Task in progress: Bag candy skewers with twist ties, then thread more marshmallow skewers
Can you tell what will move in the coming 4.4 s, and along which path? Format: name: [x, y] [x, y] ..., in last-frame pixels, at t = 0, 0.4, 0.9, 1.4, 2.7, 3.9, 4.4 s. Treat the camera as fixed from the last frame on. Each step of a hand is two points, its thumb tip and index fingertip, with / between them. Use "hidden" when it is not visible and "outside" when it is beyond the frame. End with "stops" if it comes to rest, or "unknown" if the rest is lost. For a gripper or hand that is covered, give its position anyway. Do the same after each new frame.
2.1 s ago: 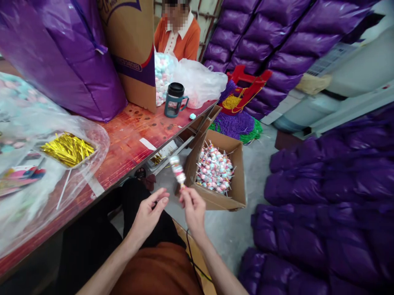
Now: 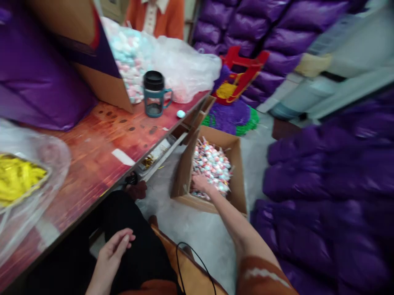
left hand: [134, 234]/[135, 230] [64, 247]/[84, 240] outside unknown

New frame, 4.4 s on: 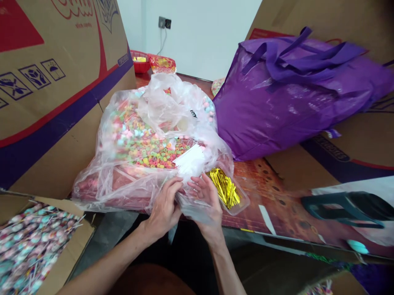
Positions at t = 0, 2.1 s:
stack of small printed candy bags: [187, 199] [169, 202]
left hand: [179, 200]/[186, 183] [162, 224]/[165, 201]
right hand: [189, 201]/[202, 176] [163, 208]/[168, 198]

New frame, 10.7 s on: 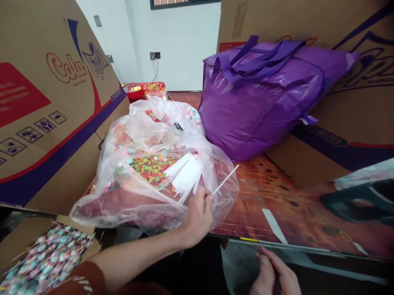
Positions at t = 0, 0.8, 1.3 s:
large clear plastic bag of candies: [157, 164] [162, 168] [167, 169]
left hand: [208, 196]/[209, 202] [184, 185]/[186, 190] [144, 159]/[150, 151]
right hand: [256, 251]/[254, 243] [214, 187]/[210, 184] [162, 176]/[159, 162]

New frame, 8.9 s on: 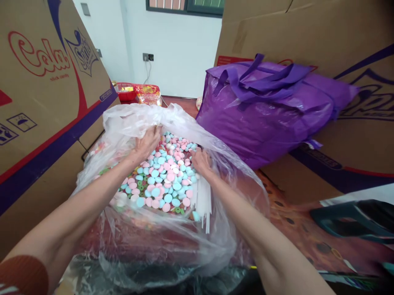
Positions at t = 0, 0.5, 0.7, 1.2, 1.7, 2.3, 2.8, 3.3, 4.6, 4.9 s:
large clear plastic bag of candies: [166, 180] [160, 182] [158, 183] [162, 190] [163, 191] stops
white skewer stick: hidden hidden hidden hidden hidden [204, 171] [191, 202] [191, 205] [166, 212] [165, 210]
pink marshmallow: hidden hidden hidden hidden hidden [156, 180] [156, 191] [150, 191] [146, 207] [148, 209]

